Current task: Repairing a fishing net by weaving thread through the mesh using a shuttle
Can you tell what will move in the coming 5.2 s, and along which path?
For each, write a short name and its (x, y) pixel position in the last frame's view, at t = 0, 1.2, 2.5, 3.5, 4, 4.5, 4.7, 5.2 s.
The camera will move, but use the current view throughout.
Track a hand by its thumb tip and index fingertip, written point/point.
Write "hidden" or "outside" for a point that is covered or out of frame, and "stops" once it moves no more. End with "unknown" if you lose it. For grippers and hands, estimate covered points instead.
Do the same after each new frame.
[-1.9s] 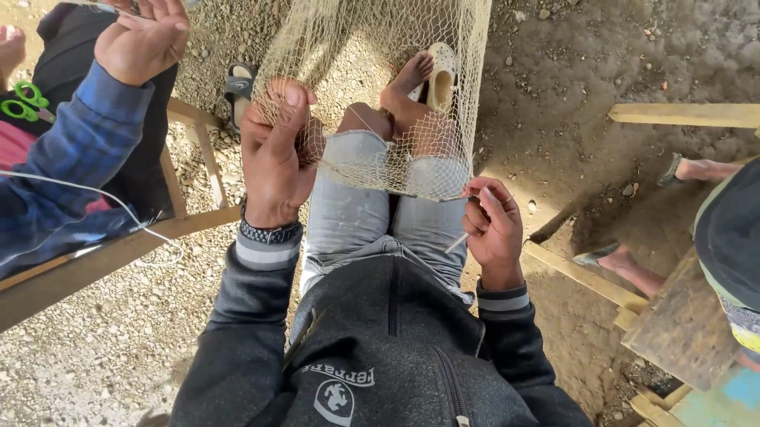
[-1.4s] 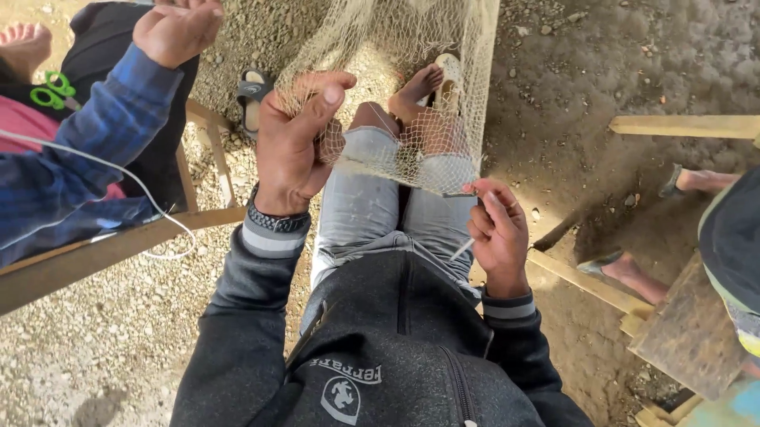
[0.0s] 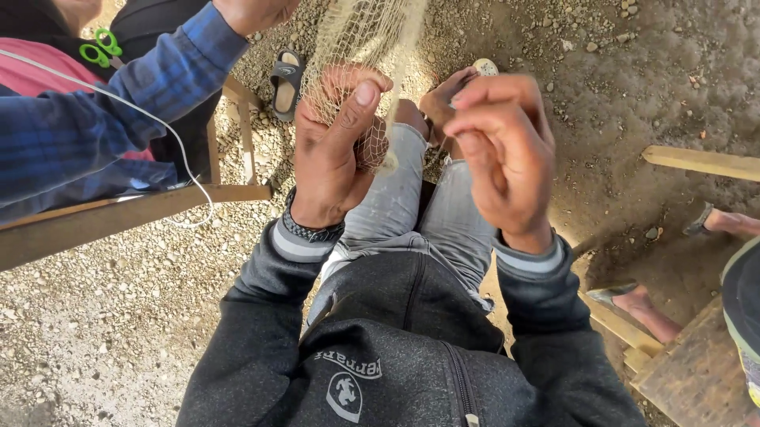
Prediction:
beige mesh fishing net: (362, 65) (414, 63) (459, 84) (448, 62) (449, 79) (447, 85) (457, 83) (423, 63)
wooden netting shuttle with white thread: (457, 116) (627, 346) hidden hidden hidden (483, 105) (462, 127) hidden
left hand: (373, 83)/(376, 105) (422, 97)/(425, 102) (447, 117)/(474, 85) (454, 110)/(445, 129) (445, 97)/(469, 76) (447, 117)/(448, 104) (460, 130)/(467, 114) (438, 93)/(399, 147)
right hand: (468, 129)/(453, 126) (687, 408)/(702, 383) (674, 25)/(606, 28) unknown

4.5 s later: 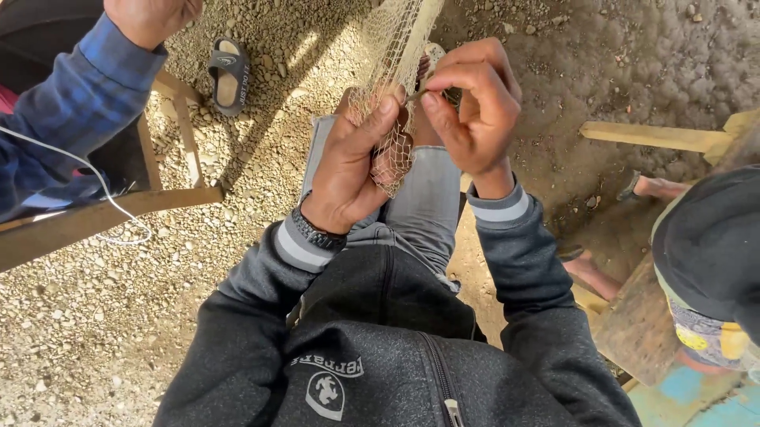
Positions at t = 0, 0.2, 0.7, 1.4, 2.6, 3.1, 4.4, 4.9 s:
beige mesh fishing net: (392, 71) (403, 68) (365, 48) (388, 53) (389, 57) (374, 59) (371, 52) (384, 70)
wooden netting shuttle with white thread: (430, 90) (411, 115) hidden hidden hidden hidden hidden (417, 110)
left hand: (396, 105)/(395, 90) (410, 117)/(415, 101) (384, 79)/(349, 139) (393, 67)/(392, 57) (406, 83)/(390, 111) (380, 113)/(380, 106) (369, 103)/(376, 107) (375, 127)/(383, 137)
right hand: (433, 87)/(432, 81) (412, 129)/(411, 83) (505, 207)/(509, 172) (489, 256)/(472, 243) (683, 161)/(665, 153) (485, 265)/(465, 257) (634, 53)/(577, 66) (425, 108)/(431, 99)

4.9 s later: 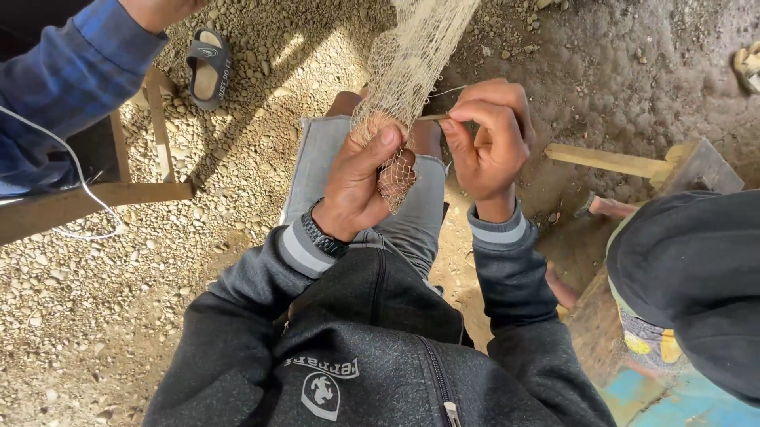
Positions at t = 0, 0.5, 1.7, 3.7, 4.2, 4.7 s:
beige mesh fishing net: (410, 77) (410, 76) (410, 86) (380, 66) (392, 56) (390, 56)
wooden netting shuttle with white thread: (442, 117) (416, 131) (469, 325) (692, 212) (509, 294) hidden
left hand: (396, 130)/(401, 140) (410, 138)/(410, 135) (412, 129)/(410, 125) (397, 125)/(393, 112) (414, 91)/(406, 114) (390, 85)/(395, 98)
right hand: (453, 116)/(455, 108) (424, 155)/(423, 110) (463, 299)/(448, 285) (680, 218)/(683, 176) (513, 296)/(476, 292) (505, 47)/(494, 47)

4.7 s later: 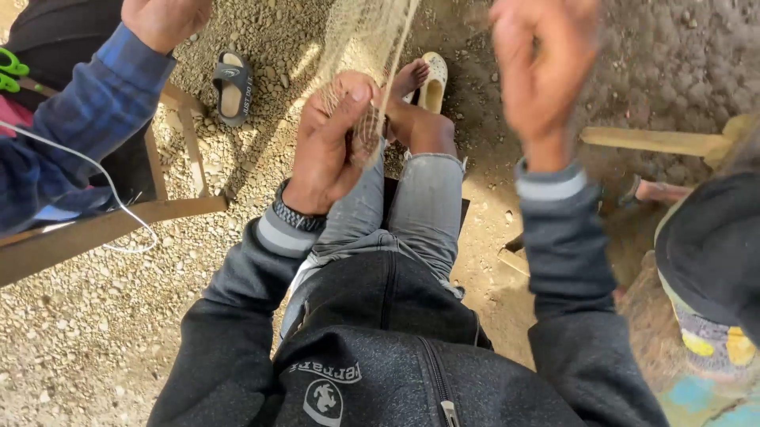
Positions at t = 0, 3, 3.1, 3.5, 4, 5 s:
beige mesh fishing net: (366, 59) (311, 51) (313, 58) (305, 30) (335, 21) (466, 64)
wooden netting shuttle with white thread: hidden hidden hidden (642, 107) (654, 138) (620, 124)
left hand: (369, 89)/(376, 100) (332, 80)/(339, 94) (314, 75)/(321, 98) (292, 53)/(293, 82) (305, 42)/outside (479, 127)/(489, 133)

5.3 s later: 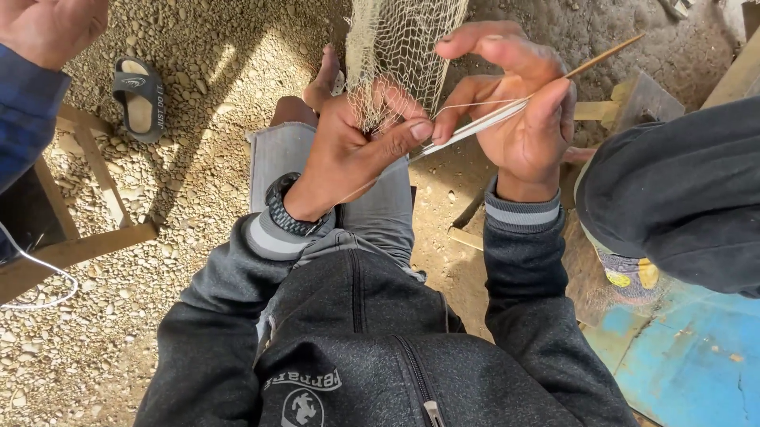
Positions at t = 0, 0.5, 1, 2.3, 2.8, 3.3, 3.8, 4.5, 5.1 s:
beige mesh fishing net: (398, 57) (390, 59) (388, 59) outside outside outside (333, 14) (390, 18) hidden
wooden netting shuttle with white thread: (528, 100) (543, 105) (541, 108) (681, 172) (693, 165) (689, 146) (594, 128) (460, 203) (443, 178)
left hand: (431, 128)/(424, 136) (420, 123)/(411, 136) (416, 117)/(392, 152) (321, 45)/(312, 62) (298, 41)/(285, 74) (288, 50)/(271, 87) (290, 36)/(299, 55) (232, 262)/(242, 265) (386, 338)/(394, 299)
right hand: (560, 88)/(487, 49) (574, 100)/(500, 59) (581, 105)/(518, 62) (735, 183)/(690, 139) (734, 179)/(711, 137) (732, 168)/(742, 108) (645, 129)/(603, 89) (488, 210)/(440, 197) (476, 174)/(422, 131)

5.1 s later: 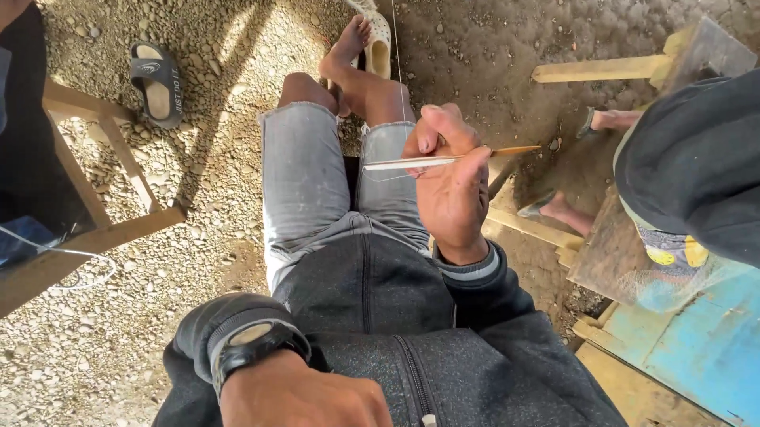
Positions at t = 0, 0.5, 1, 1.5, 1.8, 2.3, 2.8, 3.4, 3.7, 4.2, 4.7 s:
wooden netting shuttle with white thread: (451, 159) (402, 157) (333, 149) (320, 148) (332, 149) (340, 152) (332, 184) (303, 137) (323, 149) (242, 129) (106, 99)
left hand: (387, 335)/(394, 295) (393, 164)/(395, 147) (328, 162)/(329, 149) (318, 157)/(315, 149) (326, 162)/(326, 153) (330, 171)/(326, 162) (324, 180)/(321, 180) (296, 146)/(317, 153) (315, 157)/(334, 160) (246, 138)/(259, 127) (83, 92)/(108, 93)
right hand: (489, 154)/(426, 105) (401, 165)/(378, 108) (360, 138)/(352, 133) (366, 148)/(364, 140) (370, 132)/(373, 125) (367, 125)/(374, 117) (380, 133)/(393, 134) (365, 151)/(368, 147) (350, 133)/(359, 130) (336, 147)/(333, 135) (307, 177)/(300, 169)

